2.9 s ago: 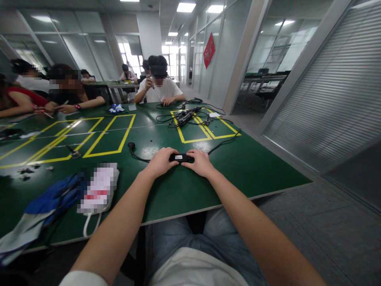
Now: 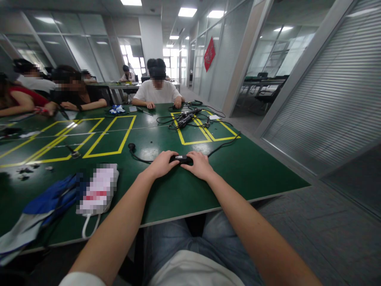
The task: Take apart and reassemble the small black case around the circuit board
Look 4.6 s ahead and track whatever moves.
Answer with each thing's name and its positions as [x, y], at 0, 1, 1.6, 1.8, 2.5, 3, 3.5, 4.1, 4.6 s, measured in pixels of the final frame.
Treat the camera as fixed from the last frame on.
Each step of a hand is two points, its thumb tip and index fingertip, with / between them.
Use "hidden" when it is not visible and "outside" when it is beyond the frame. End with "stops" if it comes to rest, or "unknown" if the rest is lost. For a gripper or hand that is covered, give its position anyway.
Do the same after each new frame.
black case cover with white label: [180, 157] [169, 154] stops
left hand: [177, 162]/[179, 157] [178, 159]/[169, 163] [178, 158]/[171, 160] [176, 158]/[170, 163] [175, 157]/[171, 165] [174, 156]/[171, 165] [174, 159]/[171, 160] [171, 163]/[171, 163] [171, 162]/[172, 163]

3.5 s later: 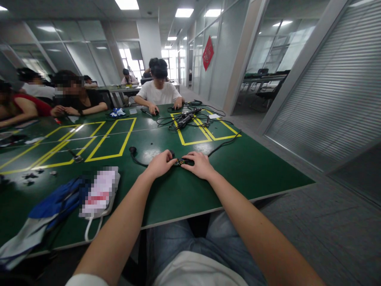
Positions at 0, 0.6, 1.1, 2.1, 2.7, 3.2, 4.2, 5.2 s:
left hand: [175, 160]/[172, 161] [172, 164]/[172, 164] [172, 163]/[173, 164] [169, 164]/[174, 163] [170, 163]/[173, 163] [169, 164]/[173, 163] [167, 166]/[173, 164] [165, 158]/[167, 151]
right hand: [181, 165]/[181, 159] [182, 165]/[182, 159] [182, 164]/[183, 160] [182, 165]/[183, 160] [189, 160]/[186, 161] [190, 163]/[185, 161] [192, 163]/[185, 163] [192, 166]/[184, 158]

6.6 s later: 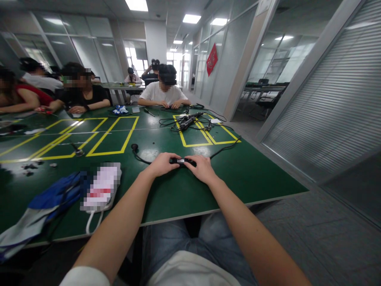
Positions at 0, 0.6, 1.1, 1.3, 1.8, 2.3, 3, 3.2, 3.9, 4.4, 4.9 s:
black case cover with white label: [180, 160] [181, 161] [181, 160] [181, 161] [182, 162] [174, 154] stops
left hand: [178, 166]/[181, 159] [178, 166]/[181, 160] [178, 166]/[182, 159] [178, 166]/[182, 160] [178, 166]/[183, 153] [172, 158]/[173, 147] [178, 163]/[171, 165] [179, 163]/[172, 163] [176, 159]/[178, 159] [173, 164]/[177, 161] [167, 164]/[173, 164]

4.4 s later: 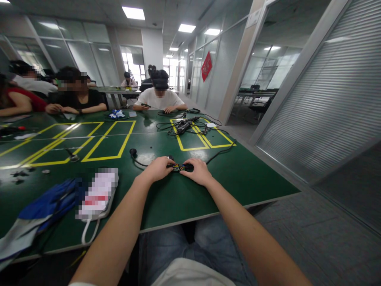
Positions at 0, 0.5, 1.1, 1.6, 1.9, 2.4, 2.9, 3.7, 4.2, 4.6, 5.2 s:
right hand: [181, 172]/[182, 165] [190, 169]/[185, 167] [188, 167]/[185, 168] [185, 166]/[185, 167] [184, 165]/[184, 167] [185, 166]/[183, 165] [183, 170]/[179, 168] stops

